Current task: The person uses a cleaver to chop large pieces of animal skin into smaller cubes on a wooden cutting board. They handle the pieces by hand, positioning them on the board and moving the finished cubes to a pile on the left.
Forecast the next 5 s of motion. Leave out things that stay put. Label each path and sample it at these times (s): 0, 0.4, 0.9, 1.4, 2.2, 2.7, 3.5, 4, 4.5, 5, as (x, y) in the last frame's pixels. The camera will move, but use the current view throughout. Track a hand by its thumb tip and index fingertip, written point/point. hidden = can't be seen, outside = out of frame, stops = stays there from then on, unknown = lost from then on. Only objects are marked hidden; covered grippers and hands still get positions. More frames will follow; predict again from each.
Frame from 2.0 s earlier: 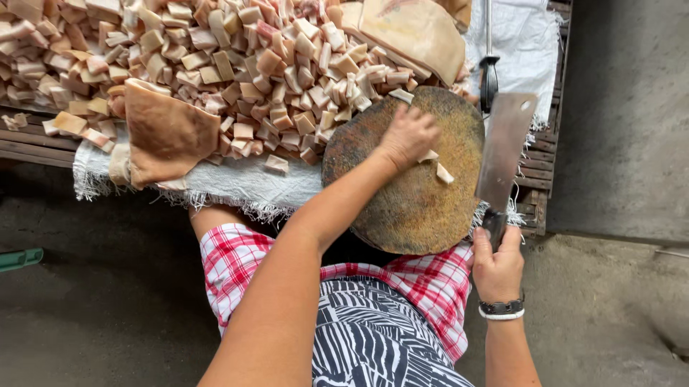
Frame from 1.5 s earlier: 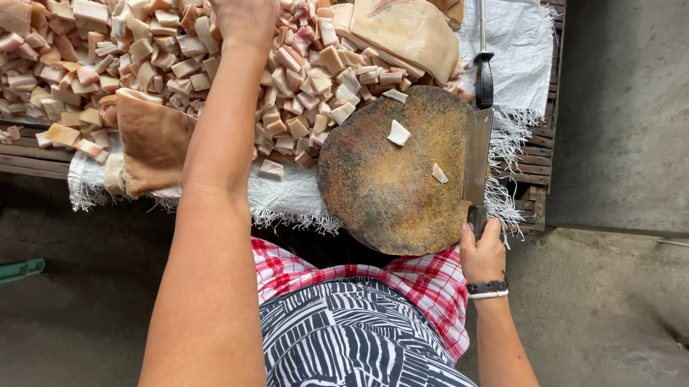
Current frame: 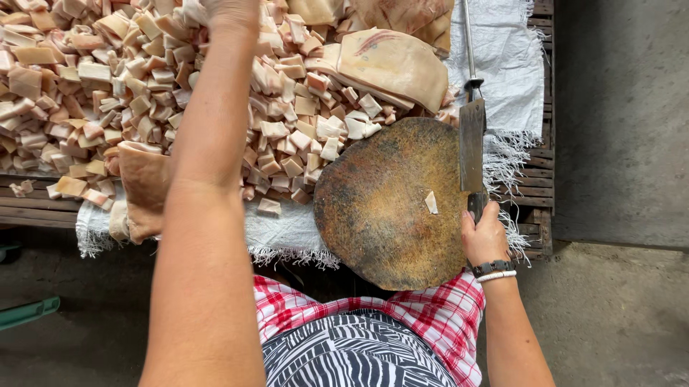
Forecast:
steel cleaver with black handle: (473, 156) (474, 156) (469, 157) (475, 154) (478, 155) (486, 153) (438, 194) (402, 188) stops
triangular beige sheet of skin: (314, 11) (314, 11) (314, 11) (314, 11) (314, 11) (316, 48) (318, 126) (308, 121) (305, 129) (305, 156)
long pale rectangular slab of skin: (390, 67) (390, 67) (396, 67) (410, 74) (432, 86) (465, 90) stops
left hand: (297, 56)/(306, 47) (329, 63)/(332, 61) (339, 54)/(341, 43) unknown
right hand: (465, 213)/(484, 213) (465, 213)/(484, 213) (464, 212)/(484, 211) (467, 211)/(486, 210) (469, 211)/(487, 210) (469, 208)/(484, 212) (438, 259)/(450, 261) (411, 249)/(426, 246) stops

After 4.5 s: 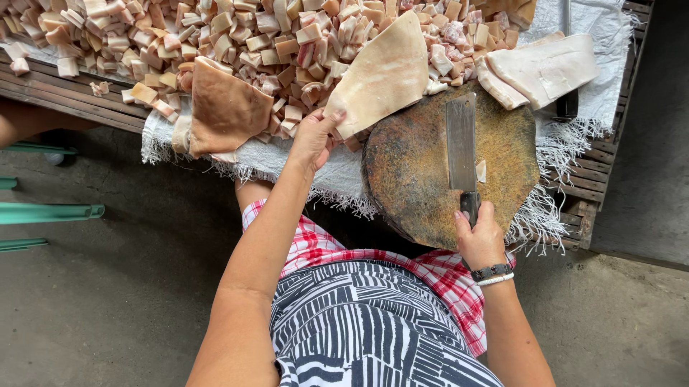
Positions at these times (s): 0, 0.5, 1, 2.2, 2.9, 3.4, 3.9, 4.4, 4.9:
steel cleaver with black handle: (462, 153) (464, 152) (465, 151) (530, 165) (513, 217) (522, 200) (547, 194) (514, 196) (535, 207)
triangular beige sheet of skin: (382, 75) (386, 94) (377, 113) (306, 119) stops
long pale rectangular slab of skin: (544, 69) (544, 69) (544, 69) (544, 69) (541, 46) (541, 69) (541, 98) (448, 176) (448, 165)
broad cream slab of skin: (498, 86) (498, 86) (498, 86) (498, 86) (516, 52) (483, 48) (431, 40) stops
left hand: (342, 111)/(344, 107) (359, 139)/(367, 120) (341, 126)/(364, 99) (457, 119)/(472, 100) (528, 19)/(536, 9) unknown
right hand: (458, 213)/(474, 214) (458, 213)/(475, 215) (463, 212)/(475, 212) (511, 230)/(522, 230) (513, 280)/(518, 279) (514, 263)/(523, 266) (532, 251)/(539, 253) (502, 265)/(515, 260) (513, 271)/(523, 267)

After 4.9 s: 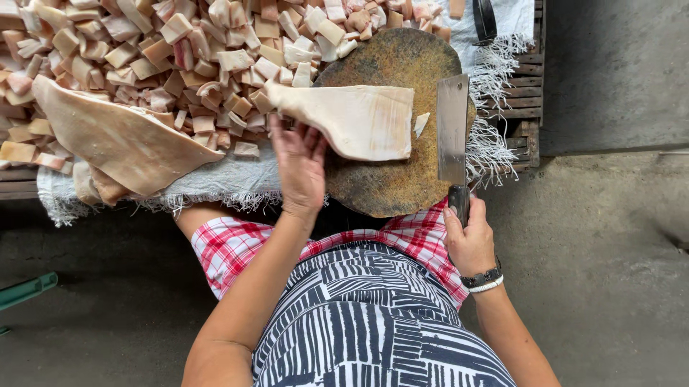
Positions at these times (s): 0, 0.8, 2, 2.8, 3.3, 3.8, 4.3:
steel cleaver with black handle: (453, 138) (453, 130) (422, 121) (420, 127) (422, 140) (415, 129) (407, 119)
long pale rectangular slab of skin: (353, 120) (335, 59) (356, 150) (350, 147) (354, 153) (352, 158) (341, 164)
left hand: (305, 137)/(281, 116) (302, 79)/(310, 73) (335, 137)/(315, 134) (330, 138)/(316, 128) (390, 133)/(389, 122) (386, 130)/(389, 127) (404, 157)/(402, 154)
right hand: (447, 211)/(457, 203) (453, 198)/(464, 194) (433, 198)/(445, 184) (432, 203)/(448, 196) (434, 207)/(451, 198) (437, 201)/(452, 196) (430, 194)/(447, 186)

